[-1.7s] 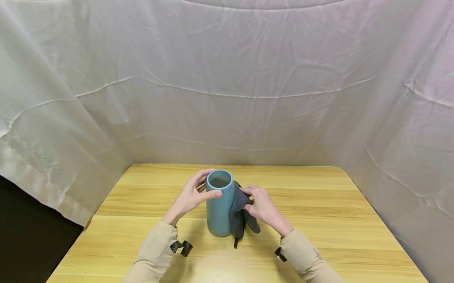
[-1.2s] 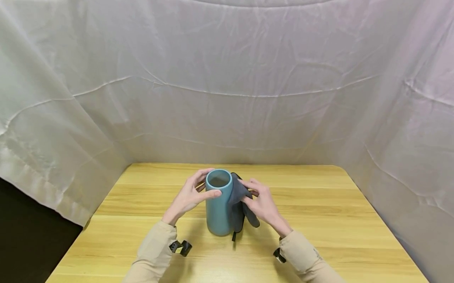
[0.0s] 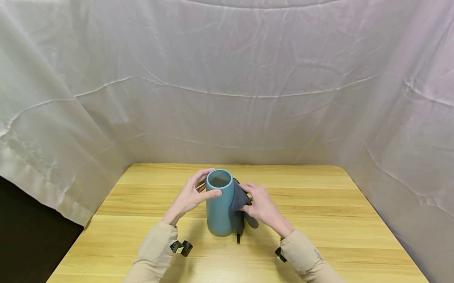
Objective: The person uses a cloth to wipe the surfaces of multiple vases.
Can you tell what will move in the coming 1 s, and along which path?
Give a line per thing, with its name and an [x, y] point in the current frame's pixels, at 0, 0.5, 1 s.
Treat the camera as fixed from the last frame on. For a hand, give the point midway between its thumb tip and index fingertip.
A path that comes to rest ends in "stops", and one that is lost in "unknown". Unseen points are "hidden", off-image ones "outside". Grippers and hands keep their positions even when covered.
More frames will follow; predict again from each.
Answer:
dark gray cloth: [241, 206] [241, 208] [239, 195]
right hand: [238, 195] [240, 195] [238, 184]

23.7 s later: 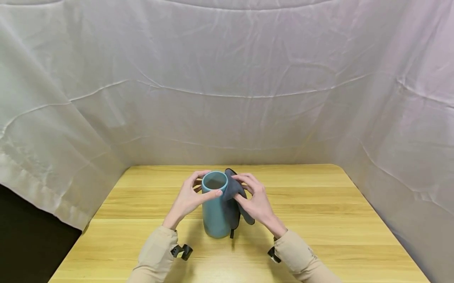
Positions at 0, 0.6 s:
dark gray cloth: [233, 197] [236, 209]
right hand: [232, 185] [237, 196]

